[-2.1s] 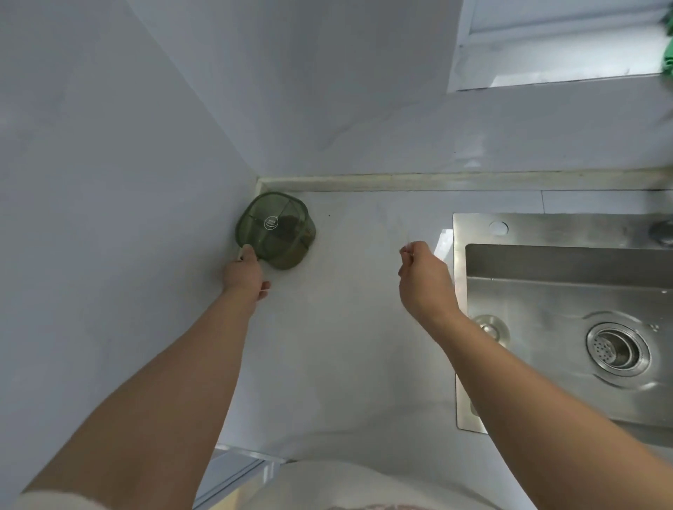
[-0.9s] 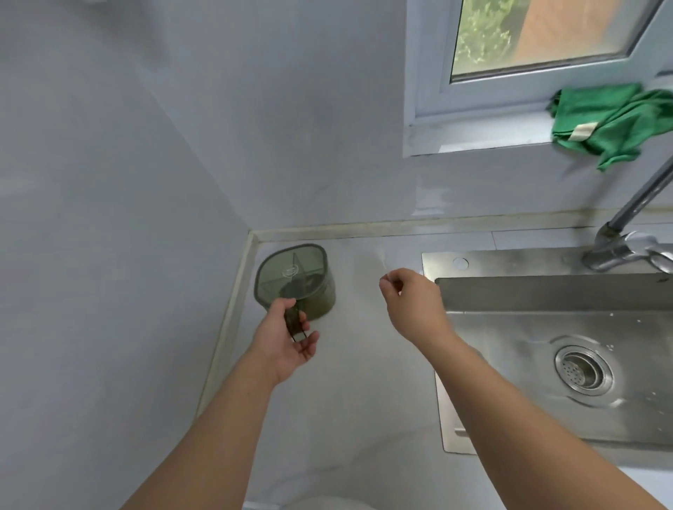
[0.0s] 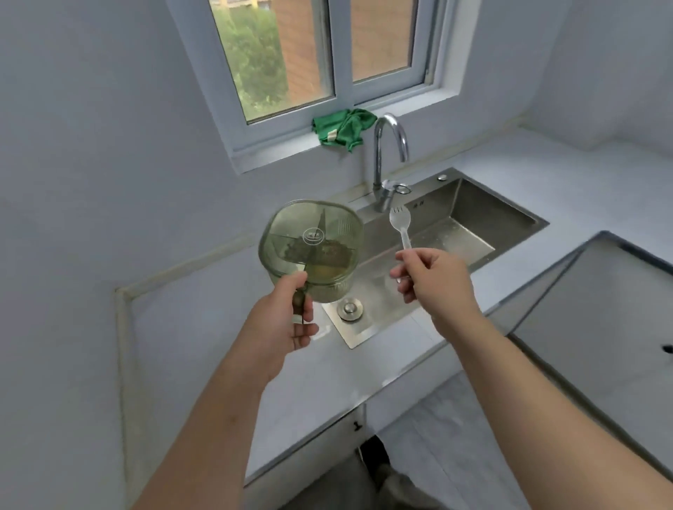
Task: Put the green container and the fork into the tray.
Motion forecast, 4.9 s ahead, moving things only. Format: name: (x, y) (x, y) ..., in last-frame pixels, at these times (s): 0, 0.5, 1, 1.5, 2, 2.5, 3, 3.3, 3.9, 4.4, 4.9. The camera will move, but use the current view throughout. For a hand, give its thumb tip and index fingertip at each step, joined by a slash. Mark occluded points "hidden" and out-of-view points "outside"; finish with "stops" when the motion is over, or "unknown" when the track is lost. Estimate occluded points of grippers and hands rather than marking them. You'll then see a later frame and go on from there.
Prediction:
green lidded container: (311, 249) (626, 295) outside hidden hidden hidden hidden hidden hidden hidden hidden
clear plastic fork: (404, 232) outside hidden hidden hidden hidden hidden hidden hidden hidden hidden
left hand: (304, 274)/(309, 303) (579, 313)/(570, 350) outside unknown
right hand: (407, 255)/(395, 261) outside unknown

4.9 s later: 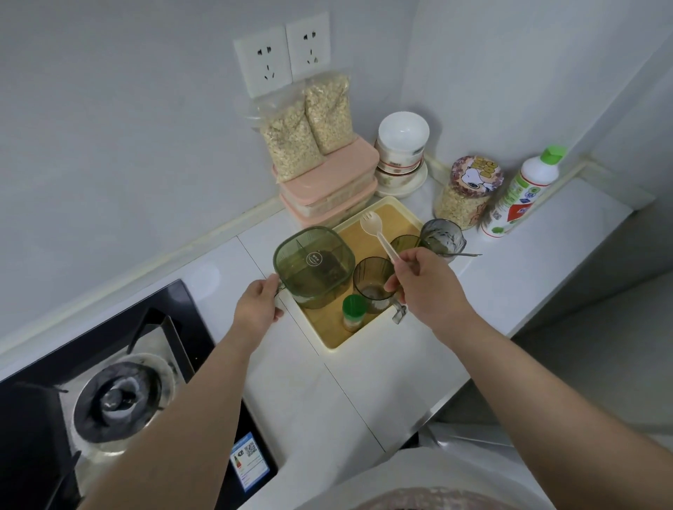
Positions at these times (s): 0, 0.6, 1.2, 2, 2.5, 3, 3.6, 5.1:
clear plastic fork: (383, 239) (381, 240) (363, 236) hidden hidden hidden hidden hidden
left hand: (271, 273)/(278, 286) (260, 289)/(275, 284) (262, 298)/(273, 289) (260, 307)/(266, 290) (260, 304)/(264, 290) (319, 378)/(306, 374) (310, 353)/(316, 365) (324, 277)/(321, 283)
right hand: (397, 257)/(392, 259) (397, 259)/(390, 260) (379, 241)/(378, 247) (319, 230)/(316, 238) (293, 246)/(296, 243) (315, 244)/(321, 251) (358, 254)/(361, 261) (400, 243)/(395, 250)

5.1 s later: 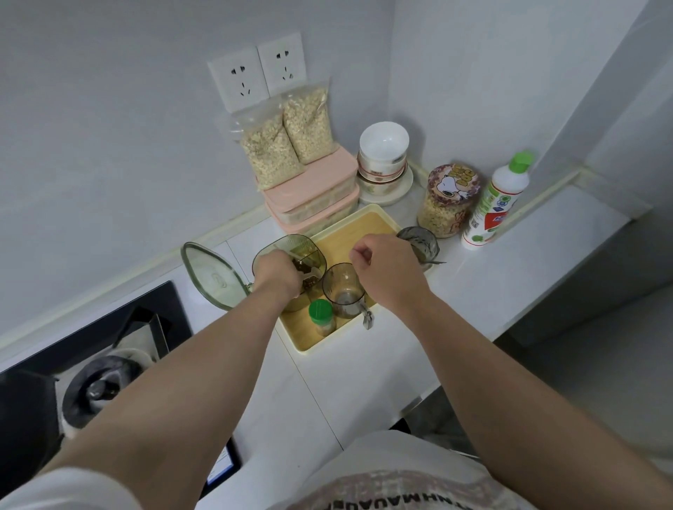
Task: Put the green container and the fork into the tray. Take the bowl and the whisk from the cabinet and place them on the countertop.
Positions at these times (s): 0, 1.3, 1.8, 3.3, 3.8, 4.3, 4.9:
green lidded container: (293, 265) (275, 287) (286, 264) (232, 251) hidden hidden hidden
left hand: (294, 281)/(291, 286) (223, 263)/(235, 252) (262, 290)/(284, 272) outside unknown
right hand: (356, 249)/(353, 256) (256, 254)/(253, 247) (316, 263)/(320, 271) outside unknown

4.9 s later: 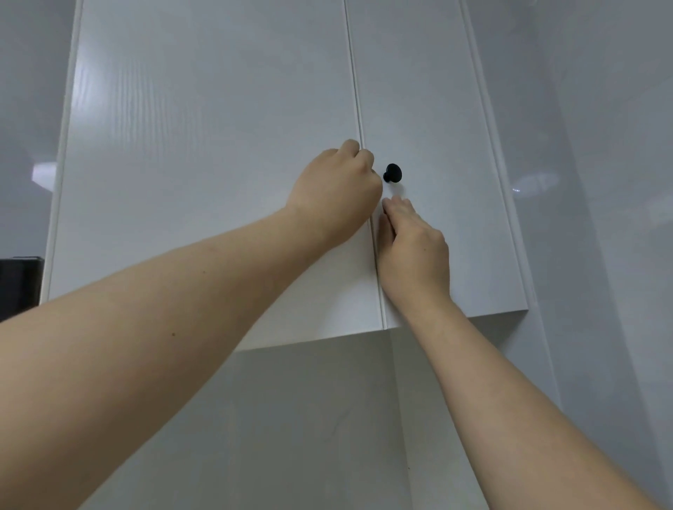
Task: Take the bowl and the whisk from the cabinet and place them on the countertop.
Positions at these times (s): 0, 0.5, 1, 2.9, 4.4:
wide white cabinet door: (216, 158) (231, 116) outside outside outside
narrow white cabinet door: (436, 152) (436, 152) (436, 152) (436, 152) (579, 125)
left hand: (320, 208)/(337, 215) (333, 183)/(341, 193) (381, 74)/(390, 99) (303, 127)/(316, 145) outside
right hand: (391, 221)/(386, 204) (394, 222)/(379, 228) (447, 195)/(472, 248) (283, 312)/(269, 321) (630, 292)/(599, 294)

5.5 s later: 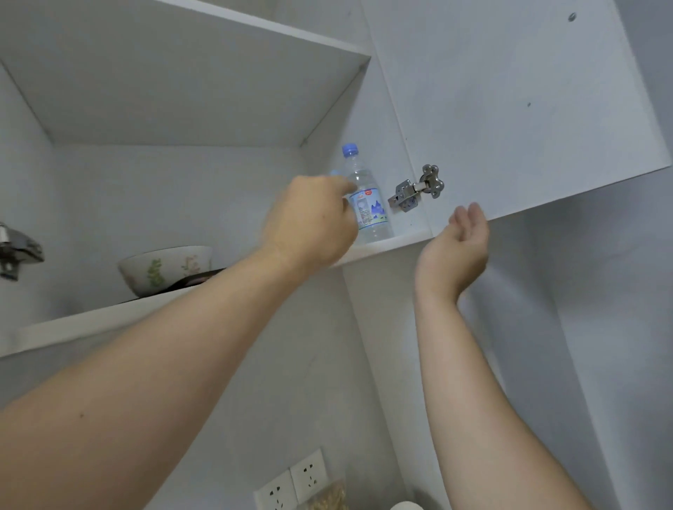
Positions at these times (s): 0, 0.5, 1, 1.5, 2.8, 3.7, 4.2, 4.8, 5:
narrow white cabinet door: (515, 100) (383, 106) stops
white ceramic bowl: (166, 269) (166, 269) (155, 265) (155, 259) (136, 166) (138, 229) outside outside outside
orange-handled whisk: hidden hidden hidden hidden (225, 190) (361, 147) (464, 461) outside outside
left hand: (337, 197)/(354, 187) (136, 194)/(117, 191) (139, 232)/(152, 248) (153, 253)/(163, 254) (101, 167)/(103, 182) (80, 234)/(131, 254) outside outside outside
right hand: (456, 234)/(469, 207) (258, 202)/(247, 193) (201, 245)/(208, 247) (192, 263)/(211, 272) (260, 214)/(247, 208) (316, 272)/(306, 253) outside outside outside

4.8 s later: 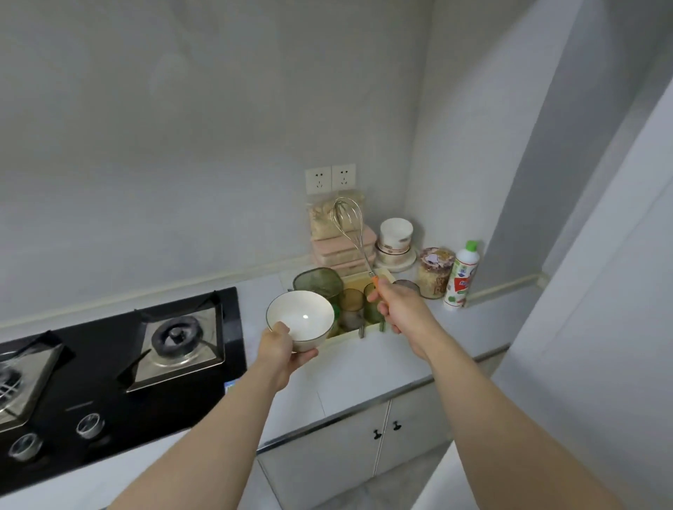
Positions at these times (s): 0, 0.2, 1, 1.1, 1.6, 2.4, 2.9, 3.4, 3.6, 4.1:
white ceramic bowl: (301, 319) (295, 348) (308, 367) (300, 362) (277, 351) (278, 352) (278, 352) (278, 352) (278, 352) hidden
orange-handled whisk: (359, 244) (328, 276) (322, 328) (317, 329) (293, 326) (273, 333) (287, 335) (287, 335) (287, 335) hidden
left hand: (287, 331)/(285, 327) (281, 369)/(276, 363) (293, 394)/(298, 380) (290, 390)/(292, 376) (272, 370)/(274, 370) (247, 369)/(239, 355) (254, 360)/(250, 344) (270, 298)/(280, 295) (276, 232)/(290, 222) outside
right hand: (381, 277)/(368, 302) (360, 302)/(351, 323) (361, 341)/(367, 359) (357, 342)/(362, 359) (329, 342)/(329, 354) (297, 358)/(302, 354) (304, 354)/(314, 346) (313, 296)/(310, 300) (323, 223)/(321, 226) outside

